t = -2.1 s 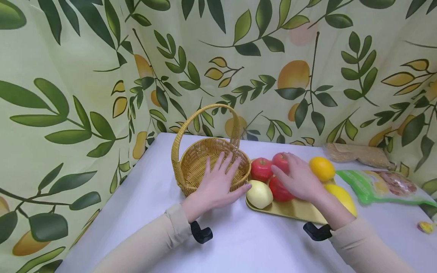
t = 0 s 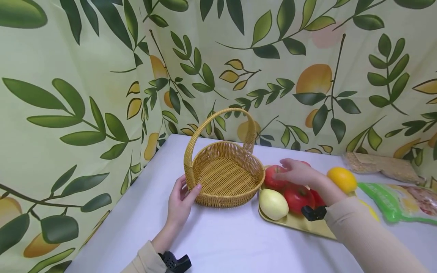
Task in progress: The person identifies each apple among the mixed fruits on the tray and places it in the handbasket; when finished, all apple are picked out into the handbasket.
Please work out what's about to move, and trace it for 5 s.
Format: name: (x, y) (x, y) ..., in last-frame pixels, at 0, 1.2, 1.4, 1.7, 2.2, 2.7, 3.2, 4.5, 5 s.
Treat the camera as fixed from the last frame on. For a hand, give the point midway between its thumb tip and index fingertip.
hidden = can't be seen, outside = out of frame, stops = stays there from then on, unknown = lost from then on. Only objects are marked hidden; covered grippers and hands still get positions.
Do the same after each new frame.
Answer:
small red apple: (274, 177) (276, 176) (276, 176) (277, 172) (277, 167) (271, 159) (262, 157) (240, 155) (230, 154)
right hand: (279, 170) (278, 174) (277, 175) (280, 169) (280, 163) (275, 155) (265, 153) (243, 150) (233, 151)

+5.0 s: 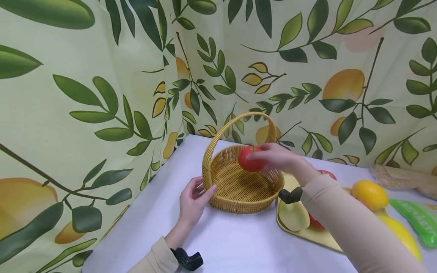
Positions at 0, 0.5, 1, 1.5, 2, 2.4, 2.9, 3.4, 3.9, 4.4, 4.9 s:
small red apple: (251, 159) (249, 159) (247, 159) (245, 163) stops
right hand: (253, 155) (251, 156) (249, 156) (247, 161) (243, 159) (246, 159) (252, 160) (264, 163) (286, 170) (306, 182) (324, 189)

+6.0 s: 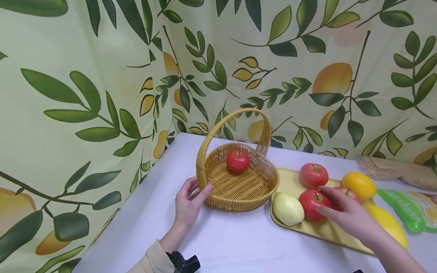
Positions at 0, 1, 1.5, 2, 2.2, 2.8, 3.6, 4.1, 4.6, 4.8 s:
large red apple: (314, 206) (315, 203) (314, 204) (315, 201) (318, 198) (314, 190) (304, 180) (294, 173) (284, 170) (279, 168)
right hand: (321, 198) (322, 200) (320, 201) (325, 199) (326, 195) (323, 187) (312, 176) (299, 168) (291, 164) (287, 162)

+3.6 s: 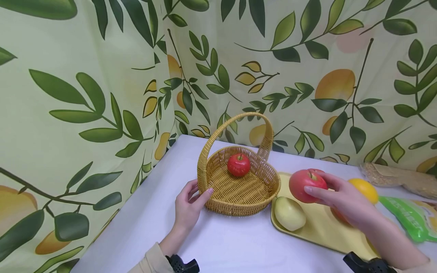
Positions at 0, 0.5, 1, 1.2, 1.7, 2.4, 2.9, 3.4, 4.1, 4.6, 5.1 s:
large red apple: (307, 187) (297, 179) (288, 175) (285, 173) (280, 171) (272, 169) (264, 170) (258, 172) (251, 173) (245, 173) (241, 171)
right hand: (313, 181) (301, 172) (292, 169) (289, 166) (283, 165) (274, 164) (266, 166) (260, 167) (252, 167) (246, 168) (241, 167)

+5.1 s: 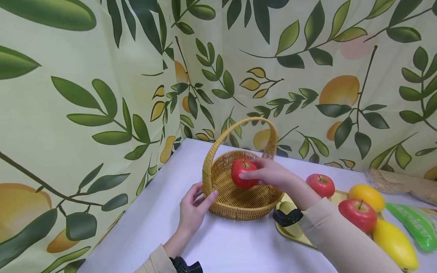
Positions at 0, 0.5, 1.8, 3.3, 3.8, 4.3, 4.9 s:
large red apple: (245, 174) (241, 178) (230, 181) (223, 180) stops
right hand: (245, 170) (242, 173) (231, 176) (220, 176) (223, 178) (227, 176) (232, 174)

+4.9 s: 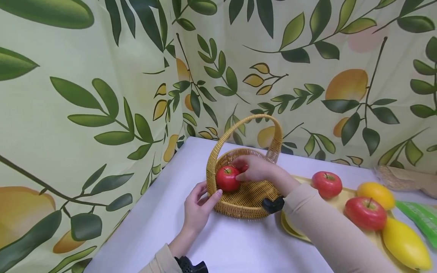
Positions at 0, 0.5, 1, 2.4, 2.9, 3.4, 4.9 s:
right hand: (236, 173) (244, 173) (257, 175) (325, 180) (335, 182) (342, 181) (330, 179)

